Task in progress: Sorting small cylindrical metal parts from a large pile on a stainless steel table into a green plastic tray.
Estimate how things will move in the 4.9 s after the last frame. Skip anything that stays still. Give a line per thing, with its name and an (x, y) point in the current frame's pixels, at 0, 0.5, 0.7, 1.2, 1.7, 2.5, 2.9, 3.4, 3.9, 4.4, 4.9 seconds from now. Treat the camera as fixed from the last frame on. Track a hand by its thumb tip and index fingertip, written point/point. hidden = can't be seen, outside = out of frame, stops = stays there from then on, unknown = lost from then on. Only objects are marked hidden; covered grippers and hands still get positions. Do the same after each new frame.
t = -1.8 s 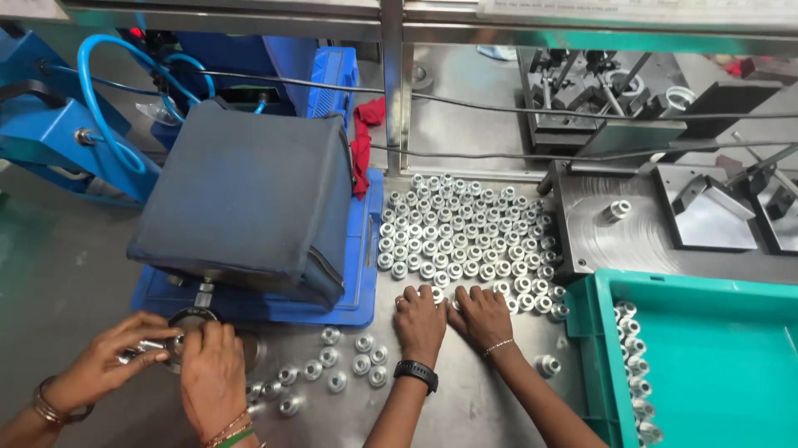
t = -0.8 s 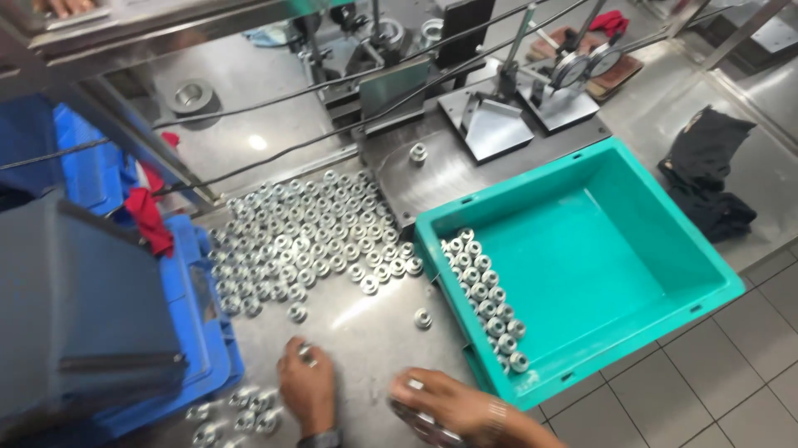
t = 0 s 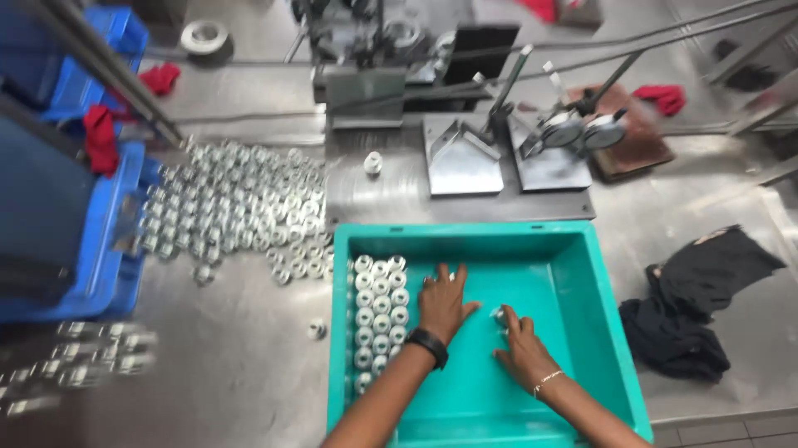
bunch of silver metal fittings: (441, 279) (450, 293) (450, 293) (450, 293) (450, 293) (450, 293) (450, 293) (428, 313) (421, 310) (417, 303) hidden
left hand: (478, 305)/(460, 266) outside/(225, 430) outside/(221, 445) (310, 420)/(309, 380) (394, 393)/(394, 368) (430, 317)/(439, 298) (426, 379)/(432, 382) (332, 351)/(337, 330) (298, 403)/(297, 381) (285, 419)/(285, 397) (255, 406)/(255, 382)
right hand: (499, 352)/(505, 304) (507, 368)/(496, 353) (481, 392)/(468, 369) (482, 340)/(483, 305) (504, 395)/(508, 367) (447, 384)/(430, 362) (480, 340)/(465, 330) (445, 291)/(436, 273) (432, 307)/(437, 283) (423, 291)/(415, 274) (452, 390)/(452, 367)

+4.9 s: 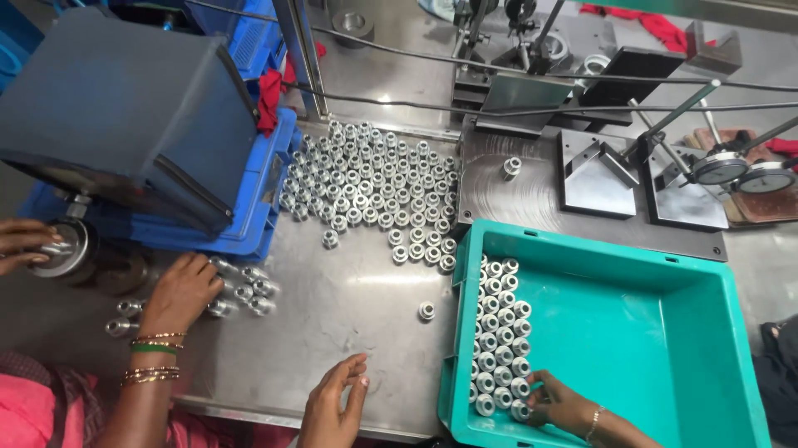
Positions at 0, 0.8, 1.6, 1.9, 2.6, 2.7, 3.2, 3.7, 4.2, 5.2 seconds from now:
bunch of silver metal fittings: hidden (321, 204) (332, 232) (320, 292) (337, 337) (392, 349) (577, 351) (581, 378) (581, 378) (562, 365)
bunch of silver metal fittings: hidden hidden (380, 249) (375, 305) (517, 391) (577, 358) (587, 319) (520, 301) (521, 282) hidden
left hand: (362, 378)/(361, 356) (354, 225)/(329, 199) (357, 232)/(338, 207) (342, 286)/(331, 279) (340, 306)/(348, 310) (406, 328)/(409, 330) (581, 380)/(575, 368) (576, 401)/(570, 366) (477, 353)/(456, 319) (487, 347)/(464, 315)
right hand: (528, 409)/(524, 387) (411, 309)/(414, 278) (362, 251)/(389, 240) (356, 303)/(371, 290) (521, 352)/(497, 358) (564, 329)/(554, 336) (591, 304)/(587, 291) (551, 308)/(552, 276) (536, 277)/(534, 272) (546, 392)/(571, 345)

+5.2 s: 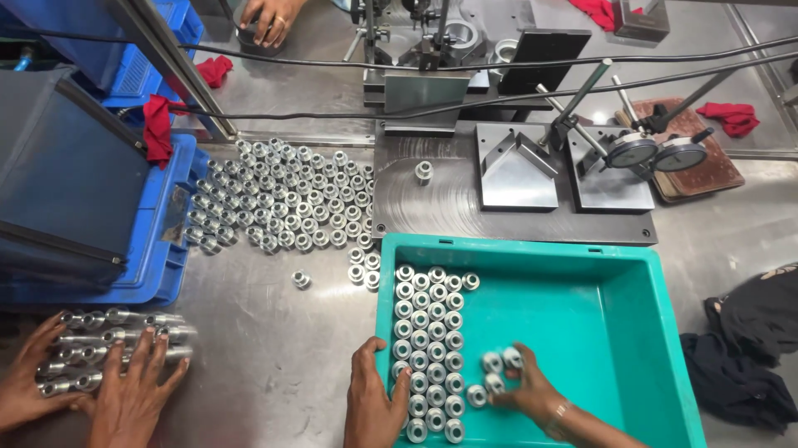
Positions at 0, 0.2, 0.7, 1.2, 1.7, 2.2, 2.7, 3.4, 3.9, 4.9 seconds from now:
bunch of silver metal fittings: (497, 371) (479, 314) (476, 311) (476, 313) (471, 306) hidden hidden hidden hidden hidden
bunch of silver metal fittings: hidden hidden hidden hidden hidden hidden (224, 298) (231, 330) (216, 353) (514, 327)
bunch of silver metal fittings: hidden hidden hidden hidden hidden hidden (267, 289) (256, 309) (276, 341) (560, 351)
left hand: (405, 371)/(378, 341) (403, 372)/(377, 342) (406, 369)/(381, 339) (407, 366)/(383, 338) (390, 377)/(350, 346) (226, 398)/(172, 366) (244, 301)/(219, 290) (247, 343)/(238, 326) (240, 349)/(224, 348) (539, 339)/(511, 327)
right hand: (491, 399)/(515, 344) (493, 339)/(490, 291) (491, 335)/(481, 303) (476, 345)/(481, 317) (481, 374)/(483, 343) (441, 341)/(449, 310) (256, 302)/(280, 268) (236, 318)/(252, 284) (261, 345)/(272, 321) (548, 359)/(550, 338)

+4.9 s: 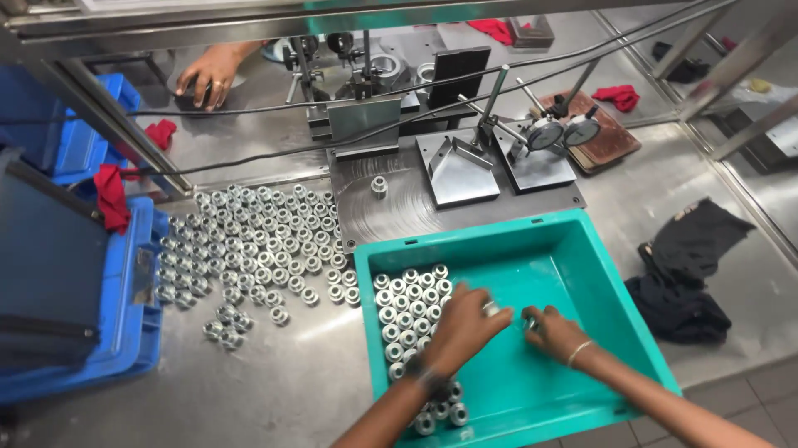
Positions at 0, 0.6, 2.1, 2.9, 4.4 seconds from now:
bunch of silver metal fittings: (486, 311) (511, 282) (505, 361) (491, 342) hidden
bunch of silver metal fittings: (534, 326) (477, 370) hidden hidden hidden
left hand: (509, 315)/(484, 312) (496, 307)/(493, 269) (420, 354)/(421, 338) (337, 416)/(325, 393) (265, 314)/(241, 282)
right hand: (525, 335)/(522, 317) (485, 388)/(471, 341) (499, 339)/(497, 344) (491, 327)/(490, 307) (274, 300)/(262, 274)

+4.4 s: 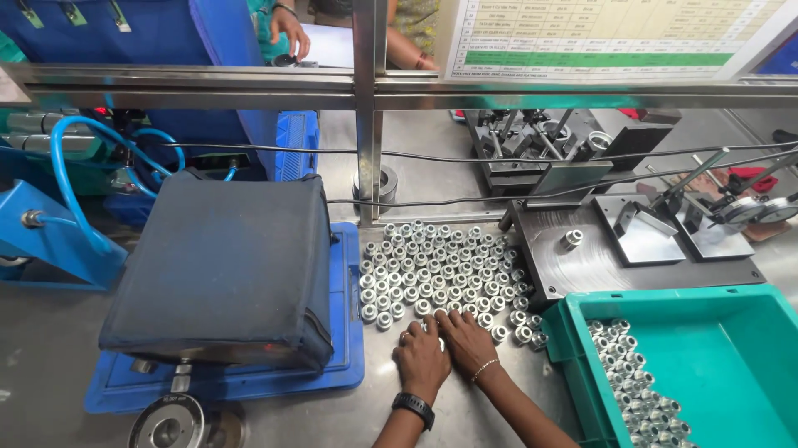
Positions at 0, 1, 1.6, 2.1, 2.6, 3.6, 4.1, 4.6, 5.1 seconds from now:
bunch of silver metal fittings: (421, 333) (416, 391) (423, 382) (380, 373) (483, 384) (679, 360) hidden hidden hidden
bunch of silver metal fittings: (456, 317) (476, 386) (473, 386) outside (711, 340) (699, 354) (738, 358) (738, 358) (727, 362)
left hand: (442, 350)/(424, 314) (438, 399)/(417, 375) (444, 387)/(427, 370) (402, 367)/(386, 359) (543, 396)/(533, 388) (709, 389)/(679, 356) outside/(565, 423) outside/(537, 439) outside/(531, 440)
right hand: (448, 336)/(439, 309) (453, 396)/(460, 374) (466, 387)/(470, 371) (689, 433)/(661, 427) (689, 348)/(699, 328) (708, 359)/(706, 328) (676, 359)/(658, 340) (636, 331)/(625, 331) (731, 362)/(732, 342)

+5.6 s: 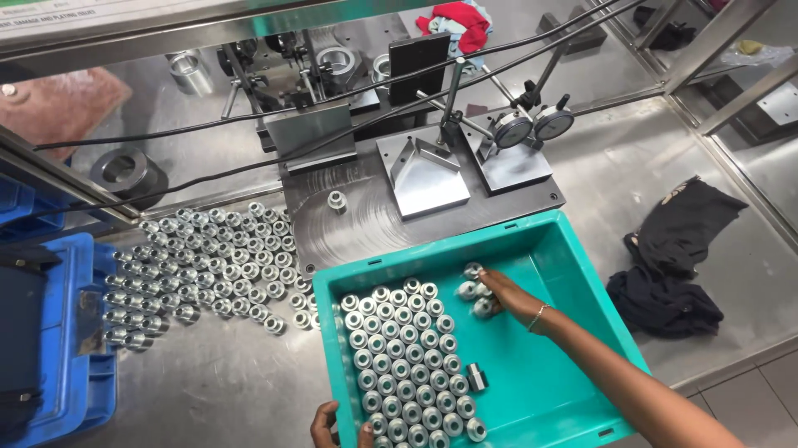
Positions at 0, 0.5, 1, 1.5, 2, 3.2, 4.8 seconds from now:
bunch of silver metal fittings: (476, 290) (455, 318) (454, 321) hidden hidden hidden hidden
silver metal fitting: (476, 377) (476, 377) (487, 349) (455, 342) hidden hidden hidden
bunch of silver metal fittings: hidden hidden hidden hidden hidden (178, 318) (280, 397)
bunch of silver metal fittings: hidden hidden hidden hidden (282, 328) (265, 358) (547, 322)
left hand: (365, 422)/(331, 406) (370, 433)/(336, 419) (368, 426)/(334, 403) (376, 421)/(335, 397) (200, 423)/(156, 406) (192, 329)/(175, 321) (314, 369)/(316, 365)
right hand: (485, 272)/(475, 282) (478, 317)/(466, 322) (487, 365)/(490, 357) (467, 364)/(463, 309) (267, 399)/(275, 357) (249, 373)/(271, 347) (519, 319)/(526, 314)

